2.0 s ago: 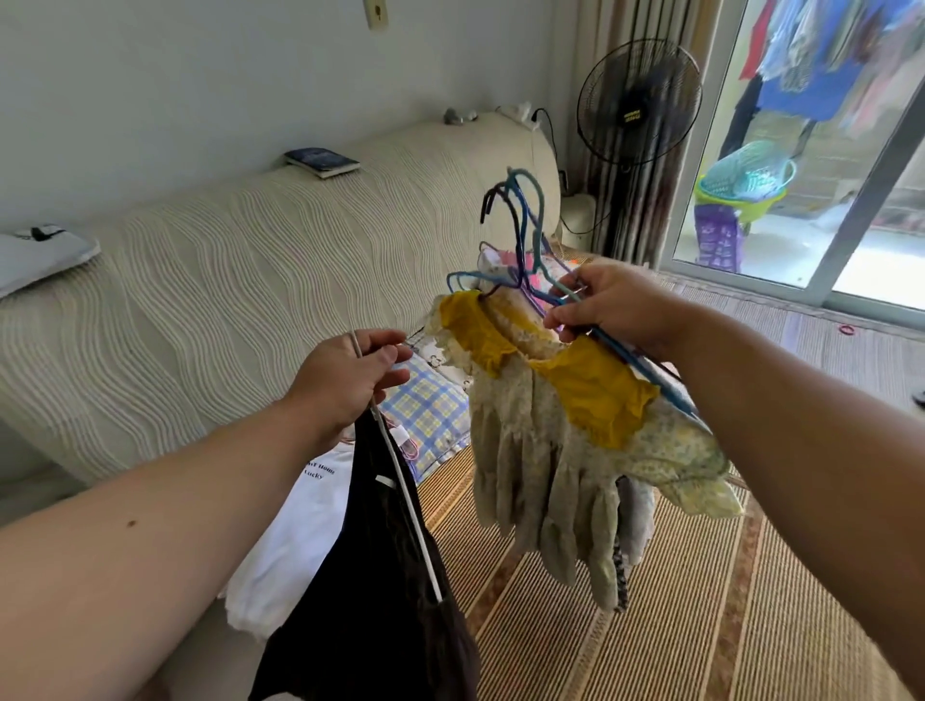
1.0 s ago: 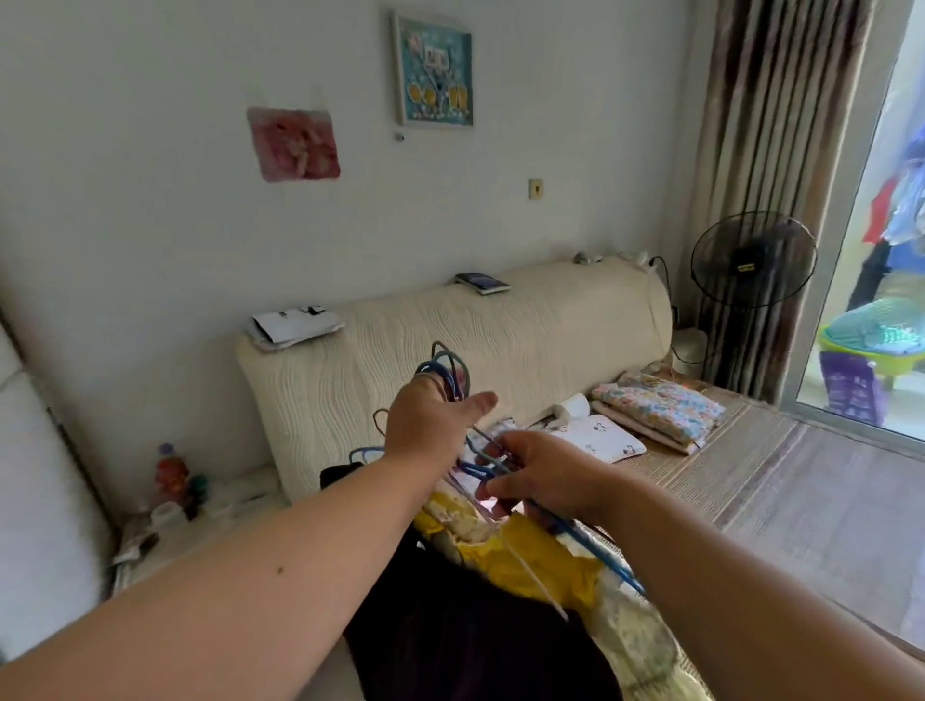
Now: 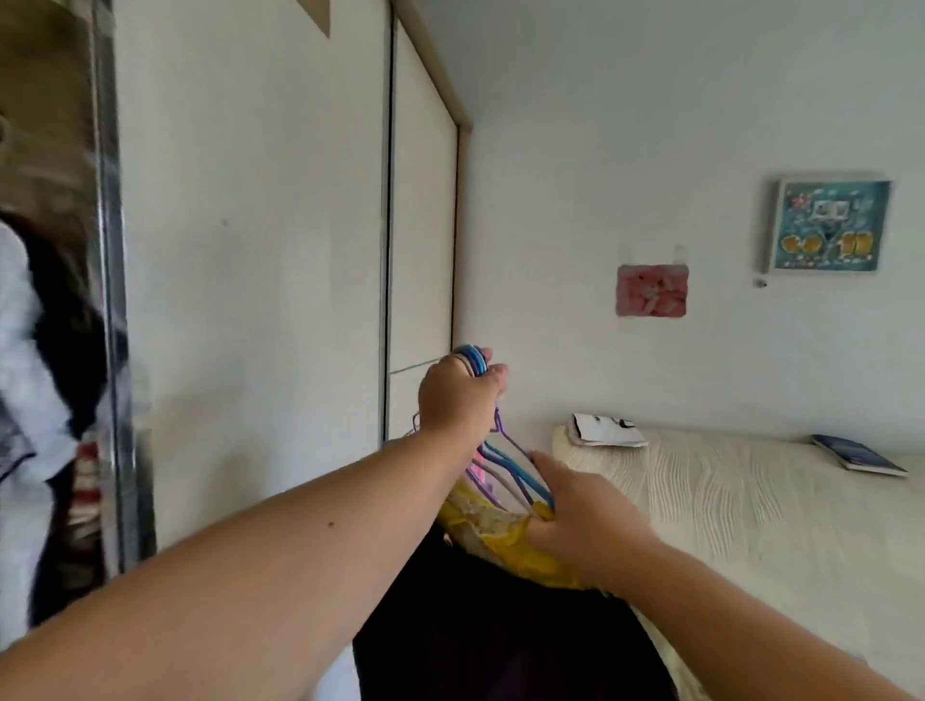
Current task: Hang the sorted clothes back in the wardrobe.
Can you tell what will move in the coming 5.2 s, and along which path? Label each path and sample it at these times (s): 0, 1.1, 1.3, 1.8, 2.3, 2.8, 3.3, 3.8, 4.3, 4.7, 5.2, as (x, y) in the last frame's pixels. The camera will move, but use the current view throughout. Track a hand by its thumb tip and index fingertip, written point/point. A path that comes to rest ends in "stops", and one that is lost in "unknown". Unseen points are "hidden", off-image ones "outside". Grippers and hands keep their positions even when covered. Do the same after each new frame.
black skirt on a white hanger: (499, 643) outside outside outside outside outside outside outside hidden hidden hidden
bunch of dresses on hangers, front one yellow-collared: (506, 542) outside outside outside outside outside outside outside hidden hidden hidden
left hand: (498, 366)/(497, 356) outside outside outside outside outside outside (64, 327)/(75, 242) (483, 699)/(484, 604) outside (609, 671)/(625, 646)
right hand: (519, 513)/(517, 442) outside outside outside outside outside outside (22, 340)/(67, 255) outside/(499, 609) outside outside/(685, 683)

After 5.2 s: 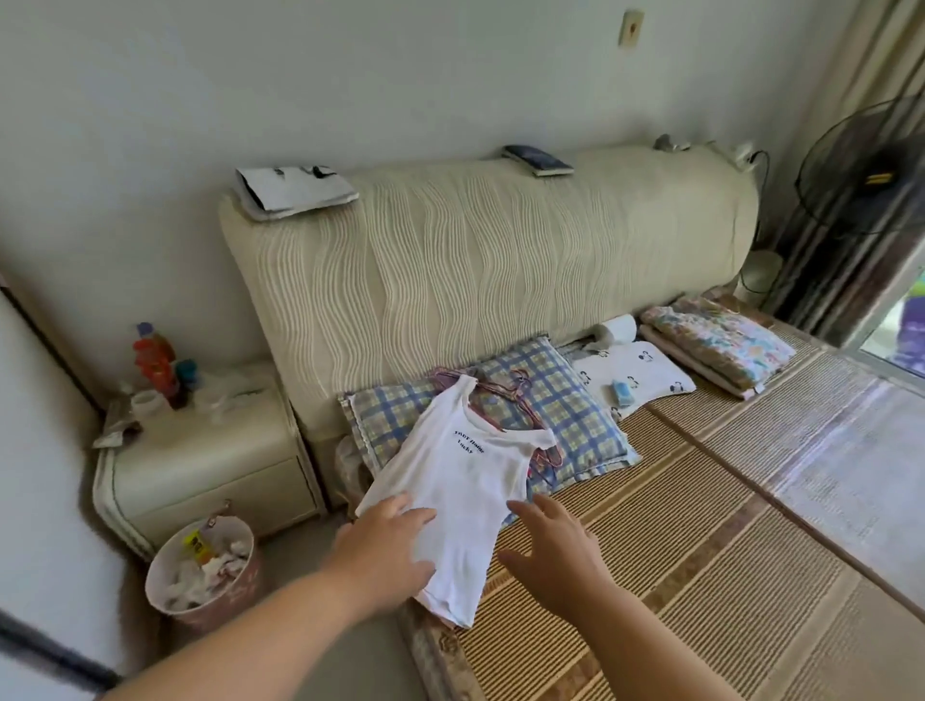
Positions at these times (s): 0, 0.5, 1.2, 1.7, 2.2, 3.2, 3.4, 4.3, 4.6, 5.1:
bunch of tank tops on hangers, front one white: (455, 491) (455, 491) (470, 470) (475, 461) (469, 393) (192, 566) outside hidden hidden hidden
left hand: (433, 557)/(435, 499) (429, 410)/(442, 387) (465, 392)/(472, 381) (470, 388)/(473, 378) (482, 298)/(467, 286) (89, 256)/(94, 237) outside/(5, 251) unknown
right hand: (496, 548)/(507, 493) (483, 431)/(499, 405) (517, 408)/(529, 398) (515, 387)/(514, 391) (469, 326)/(473, 323) (165, 356)/(165, 382) (138, 400)/(127, 441) unknown

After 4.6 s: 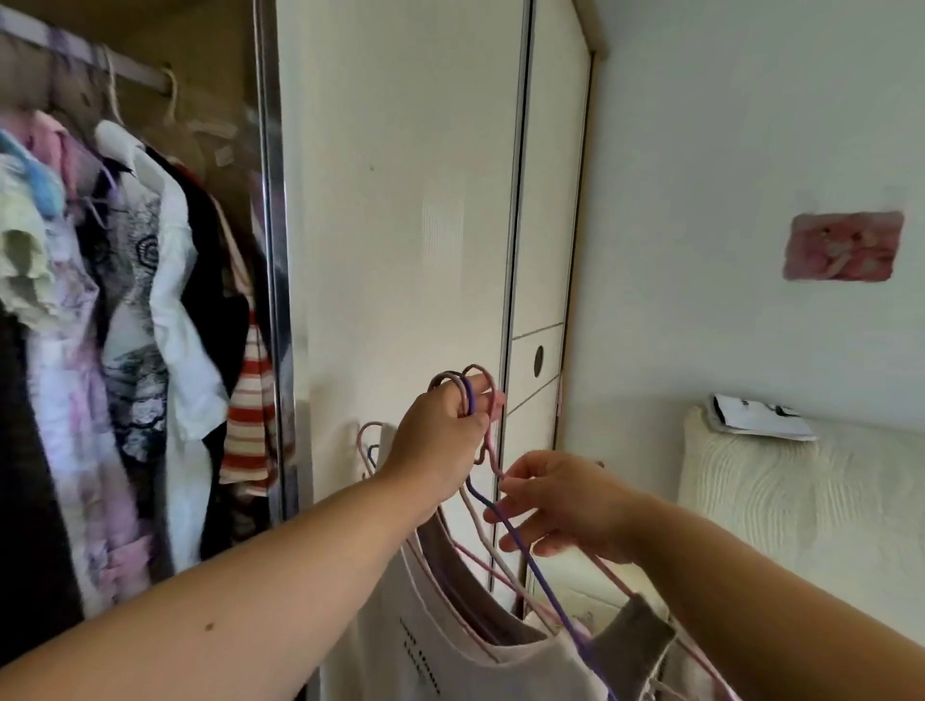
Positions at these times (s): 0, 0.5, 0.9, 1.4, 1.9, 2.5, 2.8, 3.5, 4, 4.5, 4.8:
bunch of tank tops on hangers, front one white: (477, 643) outside outside outside hidden outside outside outside outside outside outside
left hand: (476, 413)/(506, 389) (287, 390)/(295, 375) (269, 363)/(294, 337) (237, 194)/(253, 197) outside outside outside outside outside outside (3, 300)/(57, 200)
right hand: (496, 486)/(494, 494) (277, 562)/(263, 555) (132, 633)/(167, 587) (214, 433)/(256, 474) unknown

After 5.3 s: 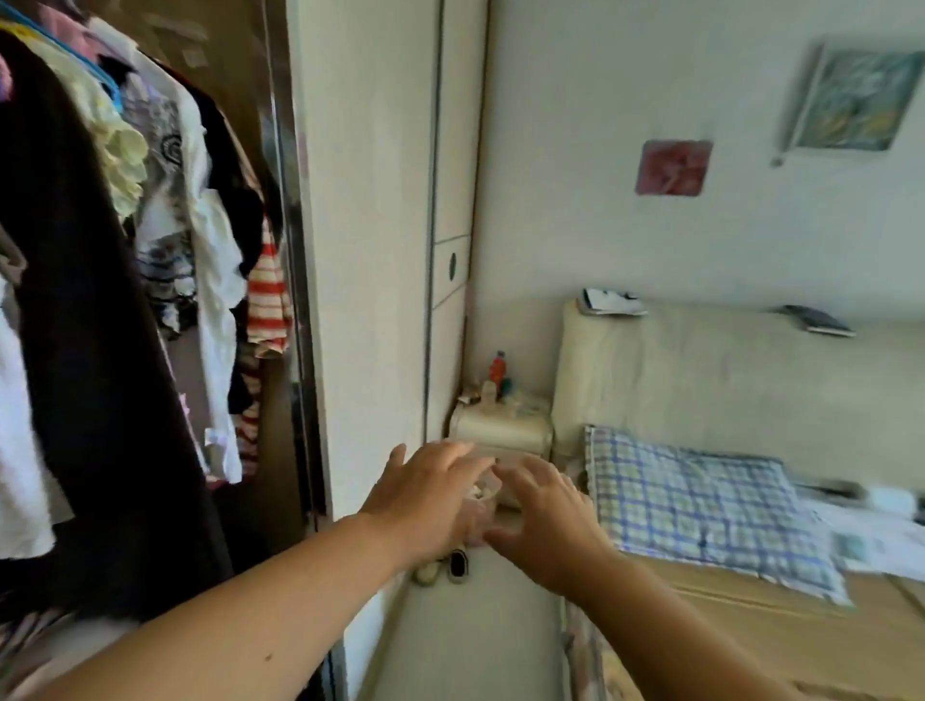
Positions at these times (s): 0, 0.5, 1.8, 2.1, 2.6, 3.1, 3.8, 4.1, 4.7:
left hand: (478, 508)/(491, 446) outside unknown
right hand: (479, 521)/(489, 450) outside unknown

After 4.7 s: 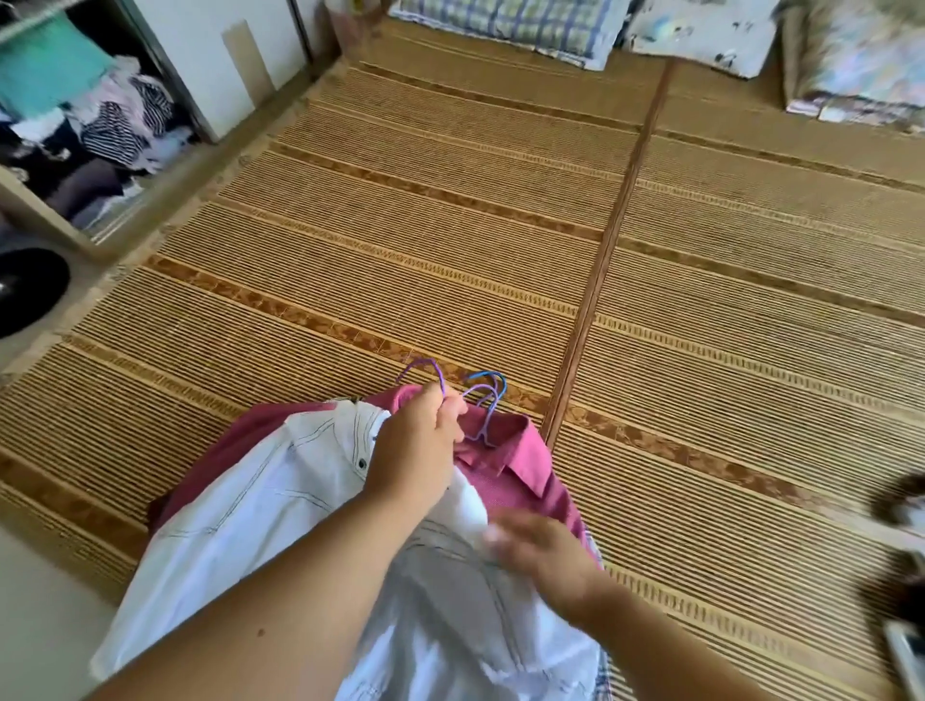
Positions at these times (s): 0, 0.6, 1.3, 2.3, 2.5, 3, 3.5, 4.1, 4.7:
bunch of white, maroon and plaid shirts on hangers: (383, 578) (394, 565) (394, 568) (402, 586) (384, 599) outside hidden hidden hidden
left hand: (453, 399)/(467, 415) (444, 420)/(462, 432) (449, 414)/(463, 433) (438, 389)/(448, 394) (397, 392)/(417, 414) outside unknown
right hand: (475, 541)/(474, 538) (488, 466)/(487, 471) (499, 464)/(490, 465) (494, 504)/(487, 502) (469, 537)/(443, 499) (158, 679)/(16, 639) unknown

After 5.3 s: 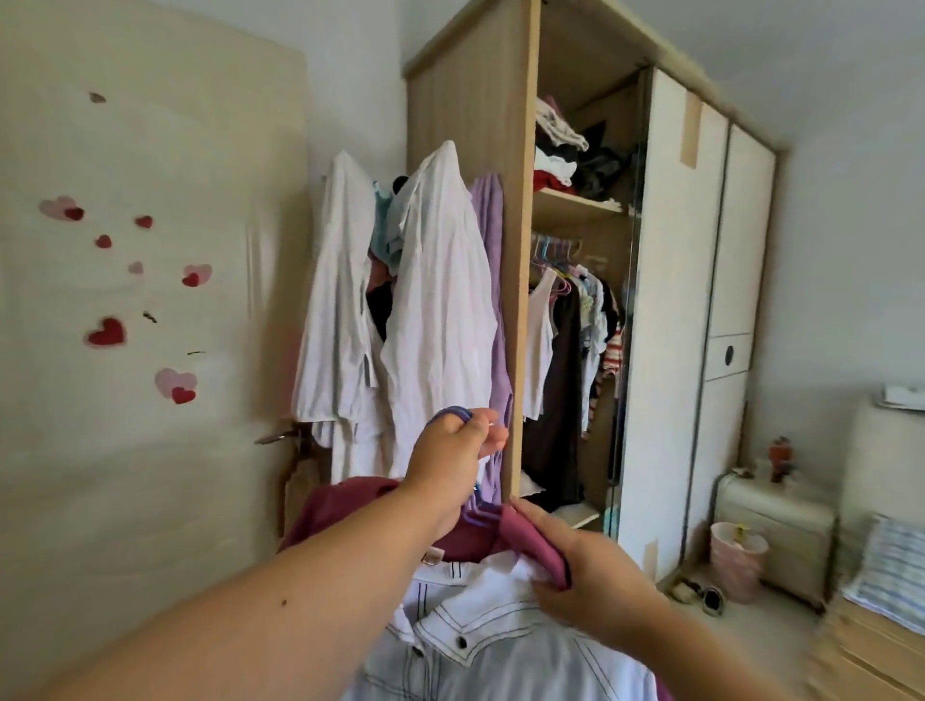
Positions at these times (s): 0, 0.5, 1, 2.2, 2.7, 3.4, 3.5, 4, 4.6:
bunch of white, maroon and plaid shirts on hangers: (477, 622) (569, 538) (617, 450) (572, 318) (552, 290) (515, 277) (511, 279) (515, 285) (528, 293)
left hand: (480, 413)/(498, 416) (570, 388)/(583, 388) (629, 345)/(629, 357) (560, 265)/(561, 265) (544, 238)/(545, 236) (505, 227)/(495, 226) (501, 231)/(495, 226) (498, 239)/(495, 221) (520, 248)/(513, 232)
right hand: (530, 582)/(503, 490) (620, 500)/(588, 432) (654, 415)/(628, 376) (580, 303)/(569, 288) (555, 274)/(551, 267) (516, 260)/(509, 252) (513, 263)/(506, 256) (519, 258)/(507, 258) (528, 267)/(528, 243)

